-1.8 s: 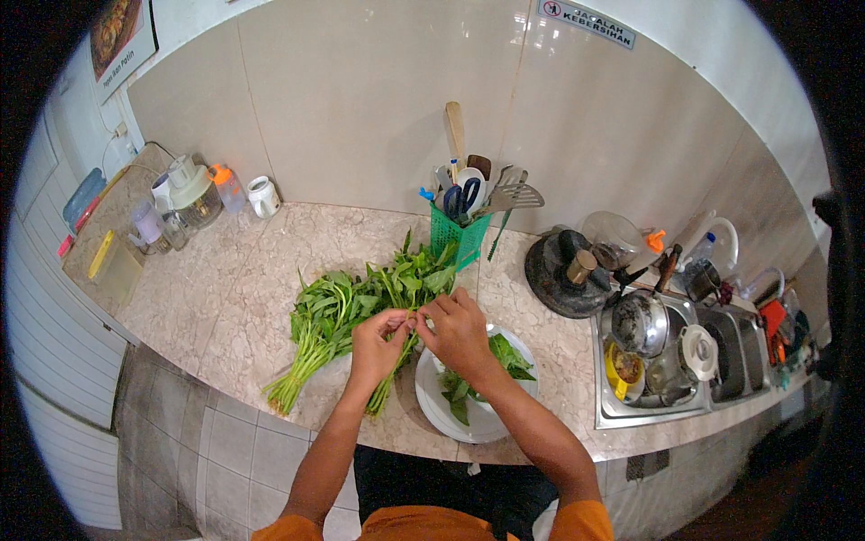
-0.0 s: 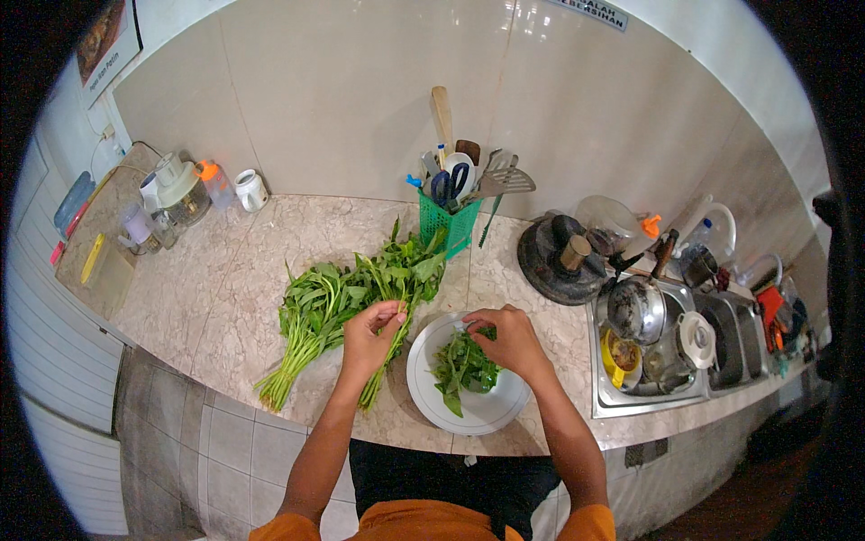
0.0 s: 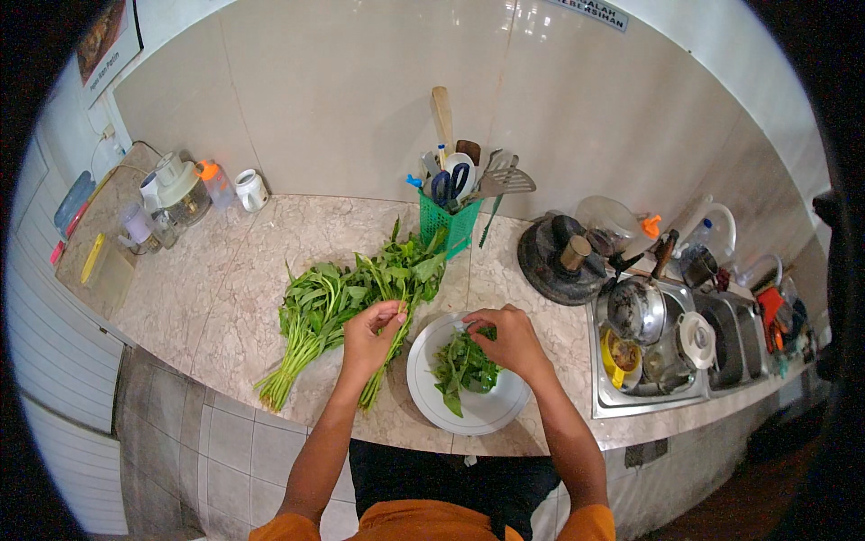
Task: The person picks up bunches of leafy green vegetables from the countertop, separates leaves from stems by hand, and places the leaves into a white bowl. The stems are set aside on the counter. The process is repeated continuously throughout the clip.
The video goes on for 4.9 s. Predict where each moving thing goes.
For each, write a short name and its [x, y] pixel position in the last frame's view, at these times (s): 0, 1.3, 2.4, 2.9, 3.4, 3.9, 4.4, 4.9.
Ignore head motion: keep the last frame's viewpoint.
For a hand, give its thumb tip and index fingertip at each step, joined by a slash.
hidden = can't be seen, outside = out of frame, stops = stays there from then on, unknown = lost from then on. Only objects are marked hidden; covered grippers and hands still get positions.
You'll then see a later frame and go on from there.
green leaf: hidden [432, 276] [463, 301] [471, 340] hidden hidden hidden hidden
right hand: [476, 336]/[466, 321] [419, 304]/[419, 298] [459, 273]/[460, 271] [481, 336]/[481, 331] [472, 327]/[475, 314] [412, 321]/[402, 298] [414, 314]/[414, 297] [422, 310]/[423, 301]

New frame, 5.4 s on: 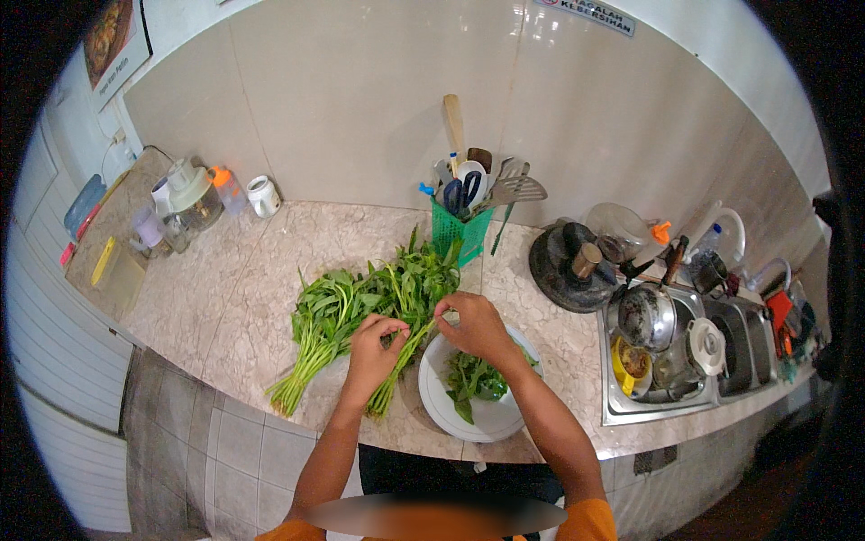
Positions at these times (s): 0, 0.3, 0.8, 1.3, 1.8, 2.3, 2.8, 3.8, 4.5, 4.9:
green leaf: hidden hidden hidden hidden hidden [434, 308] [474, 334] hidden hidden hidden
left hand: [405, 333]/[402, 326] [414, 333]/[412, 329] [412, 337]/[411, 330] [413, 339]/[410, 330] [403, 339]/[406, 331] [408, 339]/[408, 332] [407, 337]/[406, 331] [410, 344]/[402, 333] [389, 339]/[384, 329] [385, 337]/[381, 330]
right hand: [441, 321]/[441, 312] [439, 323]/[440, 316] [430, 322]/[422, 310] [422, 335]/[426, 331] [419, 333]/[422, 330] [428, 312]/[431, 308] [467, 309]/[468, 297] [451, 336]/[448, 321] [447, 332]/[445, 318] [428, 344]/[425, 325]

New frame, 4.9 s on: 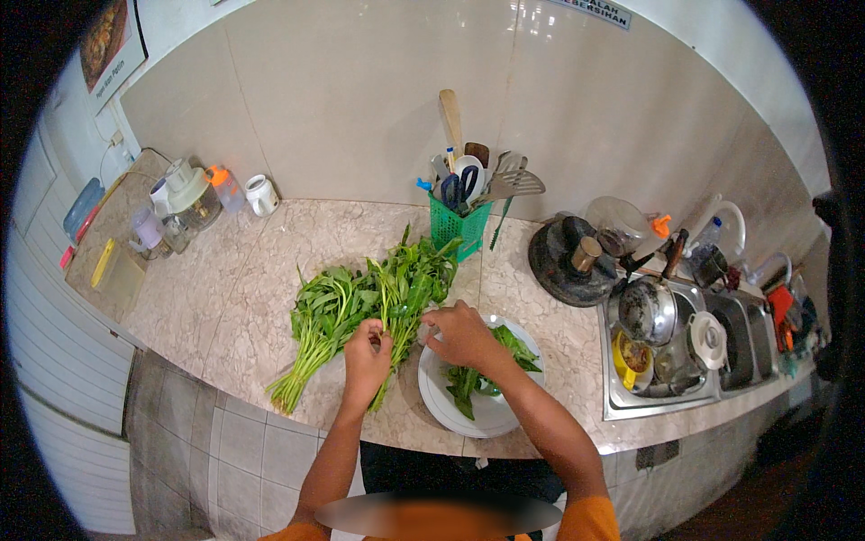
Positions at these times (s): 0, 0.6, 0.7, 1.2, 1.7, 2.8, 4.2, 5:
left hand: [385, 333]/[381, 327] [383, 337]/[381, 328] [388, 339]/[386, 331] [399, 344]/[392, 338] [385, 339]/[376, 337] [378, 336]/[371, 334] [391, 328]/[387, 322] [394, 326]/[387, 317]
right hand: [427, 340]/[425, 321] [420, 333]/[410, 310] [421, 331]/[411, 315] [418, 323]/[414, 313] [418, 336]/[414, 318] [401, 308]/[407, 300] [411, 318]/[412, 314] [410, 318]/[410, 314]

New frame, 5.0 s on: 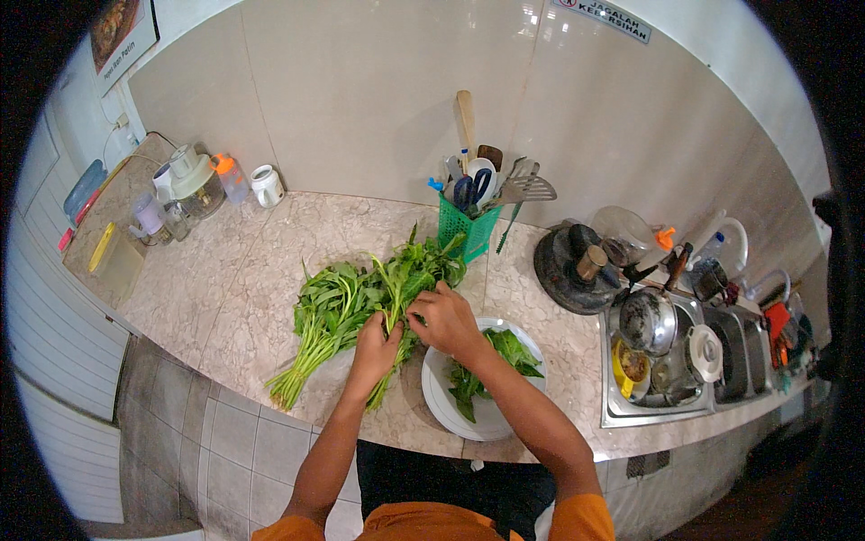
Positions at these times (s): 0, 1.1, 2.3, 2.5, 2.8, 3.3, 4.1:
green leaf: hidden [438, 311] [520, 362] hidden hidden hidden hidden
right hand: [415, 318]/[415, 314] [437, 291]/[439, 288] [507, 366]/[506, 354] [496, 354]/[494, 341] [433, 328]/[425, 316] [421, 326]/[423, 319] [422, 329]/[424, 322]

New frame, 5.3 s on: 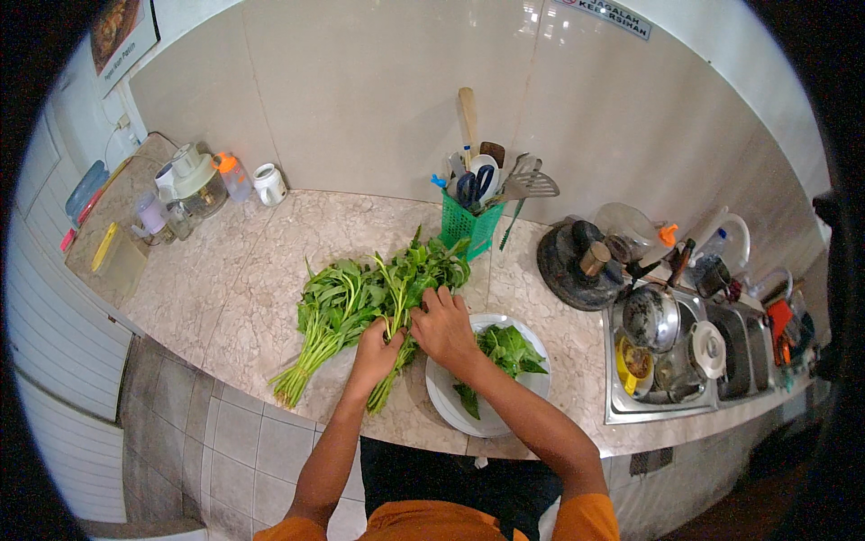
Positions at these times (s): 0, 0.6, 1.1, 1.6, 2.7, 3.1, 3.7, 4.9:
green leaf: hidden [440, 301] [458, 323] [482, 349] hidden hidden hidden hidden
left hand: [400, 332]/[400, 325] [407, 339]/[404, 333] [403, 335]/[402, 328] [406, 331]/[405, 327] [384, 321]/[386, 316] [384, 317]/[388, 311] [390, 318]/[396, 313] [410, 335]/[404, 328]
right hand: [418, 325]/[419, 317] [438, 298]/[441, 298] [458, 305]/[459, 305] [489, 346]/[490, 336] [434, 340]/[432, 325] [432, 335]/[434, 310] [431, 336]/[433, 310] [428, 329]/[426, 317]

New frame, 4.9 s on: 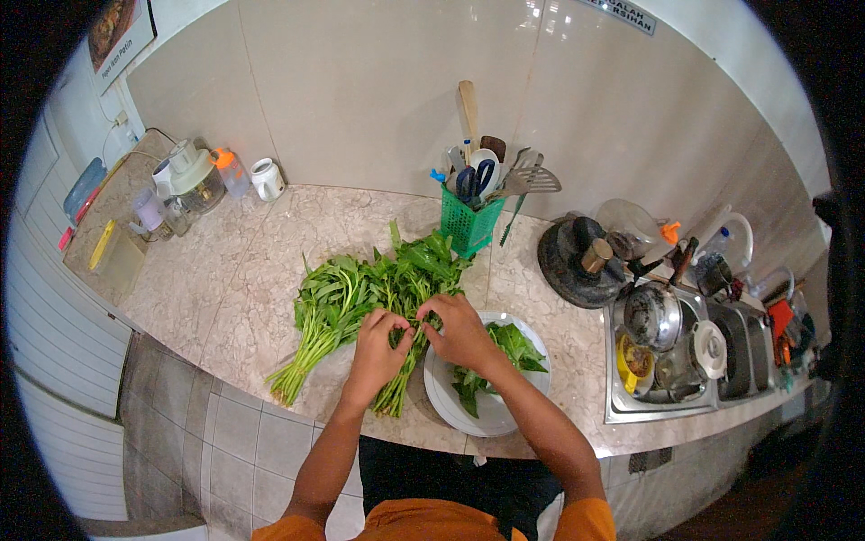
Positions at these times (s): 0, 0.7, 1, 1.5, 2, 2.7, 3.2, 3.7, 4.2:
left hand: [408, 332]/[402, 325] [399, 331]/[395, 321] [409, 340]/[402, 325] [412, 338]/[402, 330] [399, 333]/[395, 327] [399, 342]/[397, 333] [405, 360]/[400, 347] [411, 364]/[407, 354] [408, 362]/[406, 354]
right hand: [427, 326]/[425, 314] [420, 330]/[415, 311] [412, 327]/[413, 308] [416, 319]/[415, 301] [424, 317]/[424, 299] [424, 340]/[421, 323] [412, 351]/[415, 334] [418, 363]/[414, 345] [416, 362]/[418, 352]

